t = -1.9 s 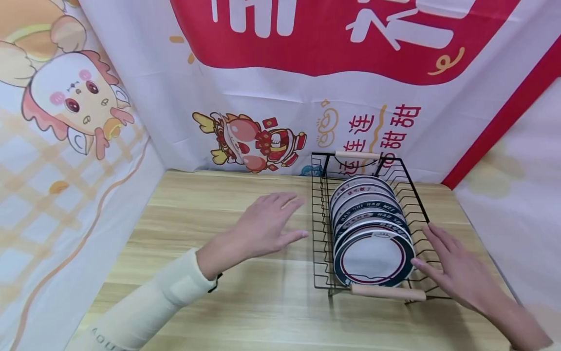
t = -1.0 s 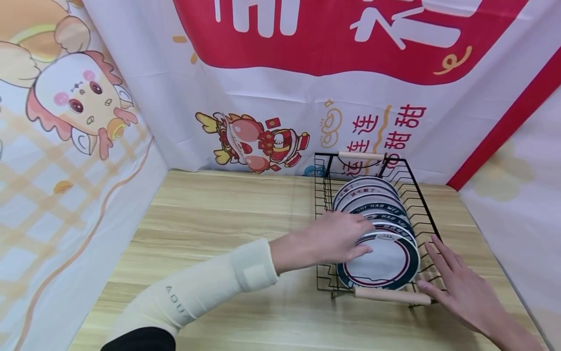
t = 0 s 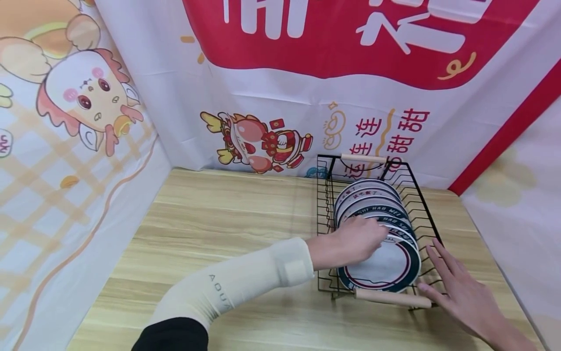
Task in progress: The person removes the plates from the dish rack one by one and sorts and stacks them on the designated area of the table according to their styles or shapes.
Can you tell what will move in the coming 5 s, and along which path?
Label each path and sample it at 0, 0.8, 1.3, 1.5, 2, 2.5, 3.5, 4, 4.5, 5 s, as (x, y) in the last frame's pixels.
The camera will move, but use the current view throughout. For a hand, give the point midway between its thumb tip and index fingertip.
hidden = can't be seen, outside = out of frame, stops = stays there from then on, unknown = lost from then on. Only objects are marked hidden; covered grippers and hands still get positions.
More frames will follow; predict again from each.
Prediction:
green-rimmed plate with red ring: (380, 262) (380, 263) (391, 252) (397, 246) (367, 189) (293, 163) (281, 191) stops
left hand: (375, 242) (365, 241) (374, 231) (377, 227) (331, 174) (264, 158) (257, 191) (260, 197) (259, 196) (253, 194)

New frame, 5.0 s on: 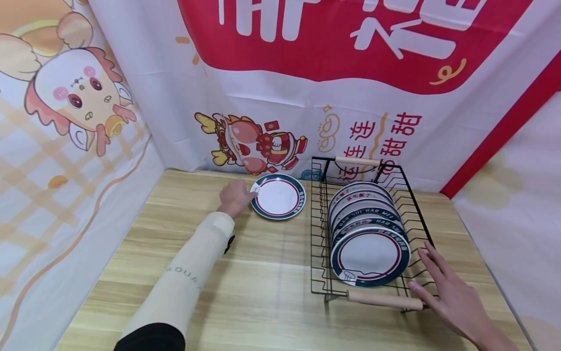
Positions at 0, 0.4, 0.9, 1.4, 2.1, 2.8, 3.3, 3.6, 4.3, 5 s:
green-rimmed plate with red ring: (371, 254) (371, 254) (371, 254) (371, 254) (370, 255) (370, 255) (372, 251) (374, 247) (377, 213) (312, 163)
left hand: (247, 196) (264, 180) (321, 192) (360, 225) (357, 239) (355, 240) (355, 236) (356, 231) (348, 207) (284, 161)

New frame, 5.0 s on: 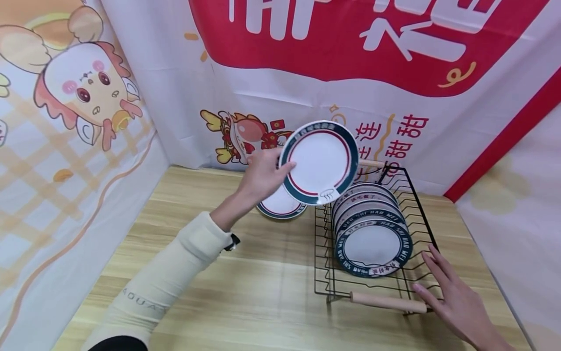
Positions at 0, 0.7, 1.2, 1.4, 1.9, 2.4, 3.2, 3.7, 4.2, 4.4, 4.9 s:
green-rimmed plate with red ring: (318, 163) (278, 172) (277, 188) (277, 191) (277, 192) (280, 193) stops
left hand: (291, 160) (255, 173) (256, 189) (258, 191) (256, 192) (256, 195) (257, 199) (254, 193) (284, 177) (302, 178) (342, 200)

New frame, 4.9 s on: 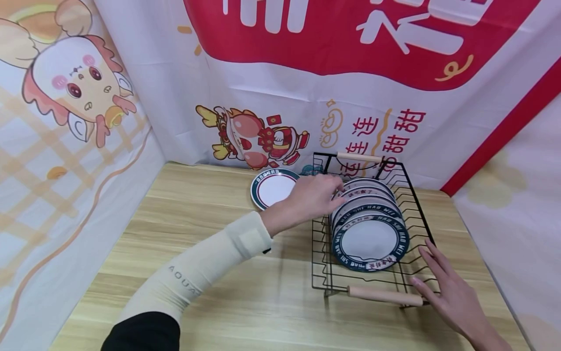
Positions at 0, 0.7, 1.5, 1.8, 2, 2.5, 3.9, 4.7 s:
teal-rimmed plate with white lettering: (371, 242) (371, 242) (370, 242) (371, 242) (370, 242) (373, 235) (288, 155) (208, 170)
left hand: (339, 196) (363, 222) (363, 226) (361, 226) (360, 227) (361, 222) (264, 155) (190, 175)

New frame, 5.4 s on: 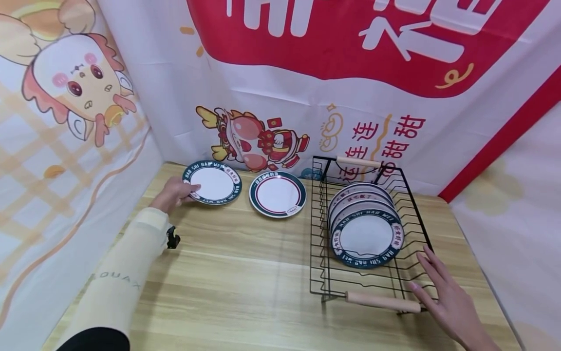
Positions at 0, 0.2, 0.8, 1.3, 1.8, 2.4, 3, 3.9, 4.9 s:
teal-rimmed plate with white lettering: (212, 183) (211, 184) (213, 186) (213, 188) (213, 196) stops
left hand: (193, 187) (192, 188) (193, 196) (185, 198) (181, 187) (249, 169) (315, 186) (354, 218) (361, 218)

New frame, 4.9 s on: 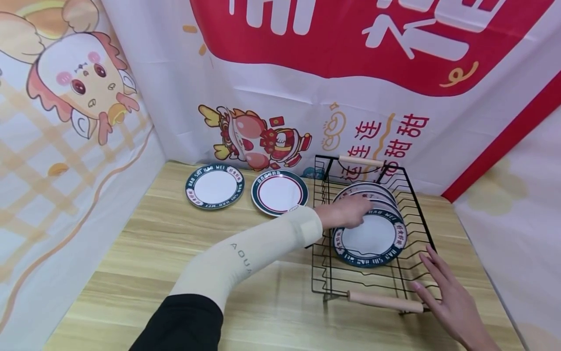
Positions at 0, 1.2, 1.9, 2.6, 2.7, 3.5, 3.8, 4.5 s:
teal-rimmed plate with white lettering: (370, 237) (374, 217) (351, 184) (264, 164) (250, 161) (200, 172) (200, 179) (206, 186)
left hand: (363, 217) (359, 204) (327, 175) (239, 158) (225, 156) (178, 176) (179, 182) (182, 188)

